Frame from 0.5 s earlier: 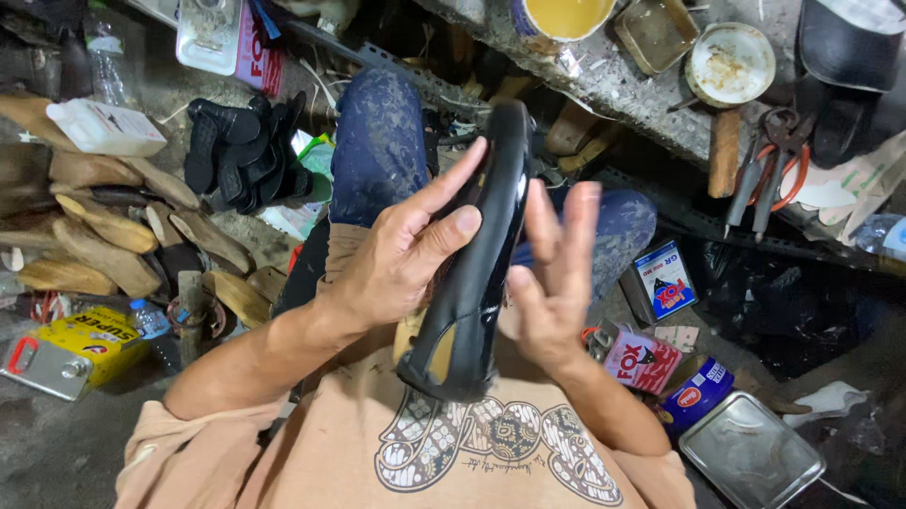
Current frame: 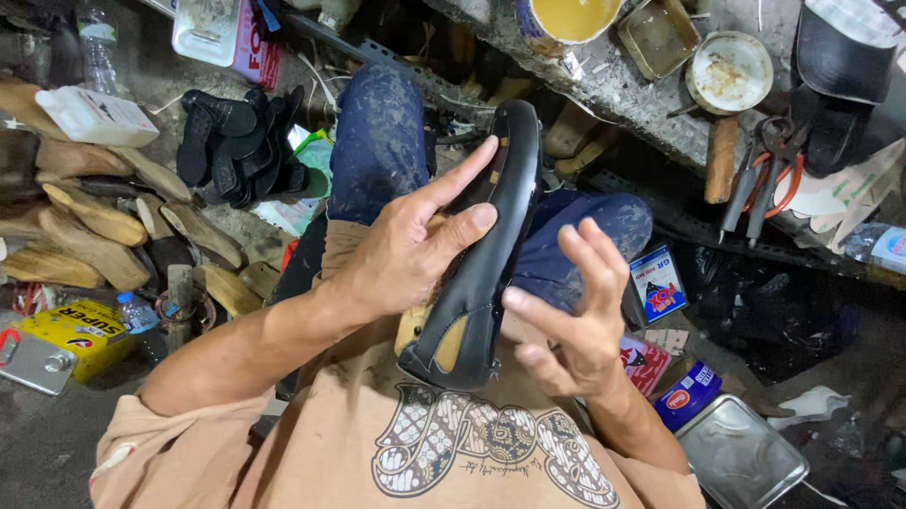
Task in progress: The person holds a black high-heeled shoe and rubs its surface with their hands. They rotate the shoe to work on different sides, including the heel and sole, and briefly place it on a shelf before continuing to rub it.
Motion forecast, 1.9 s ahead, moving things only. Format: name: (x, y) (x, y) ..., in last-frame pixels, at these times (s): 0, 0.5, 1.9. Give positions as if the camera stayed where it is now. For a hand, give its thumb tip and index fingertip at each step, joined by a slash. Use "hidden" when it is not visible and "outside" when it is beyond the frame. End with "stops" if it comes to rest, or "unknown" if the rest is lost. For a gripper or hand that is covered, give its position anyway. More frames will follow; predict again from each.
black high-heeled shoe: (480, 257) (477, 256) (463, 265)
left hand: (490, 221)/(495, 151) (489, 220)/(492, 150) (470, 205)/(477, 190)
right hand: (533, 357)/(512, 303) (514, 372)/(508, 316) (515, 367)/(493, 296)

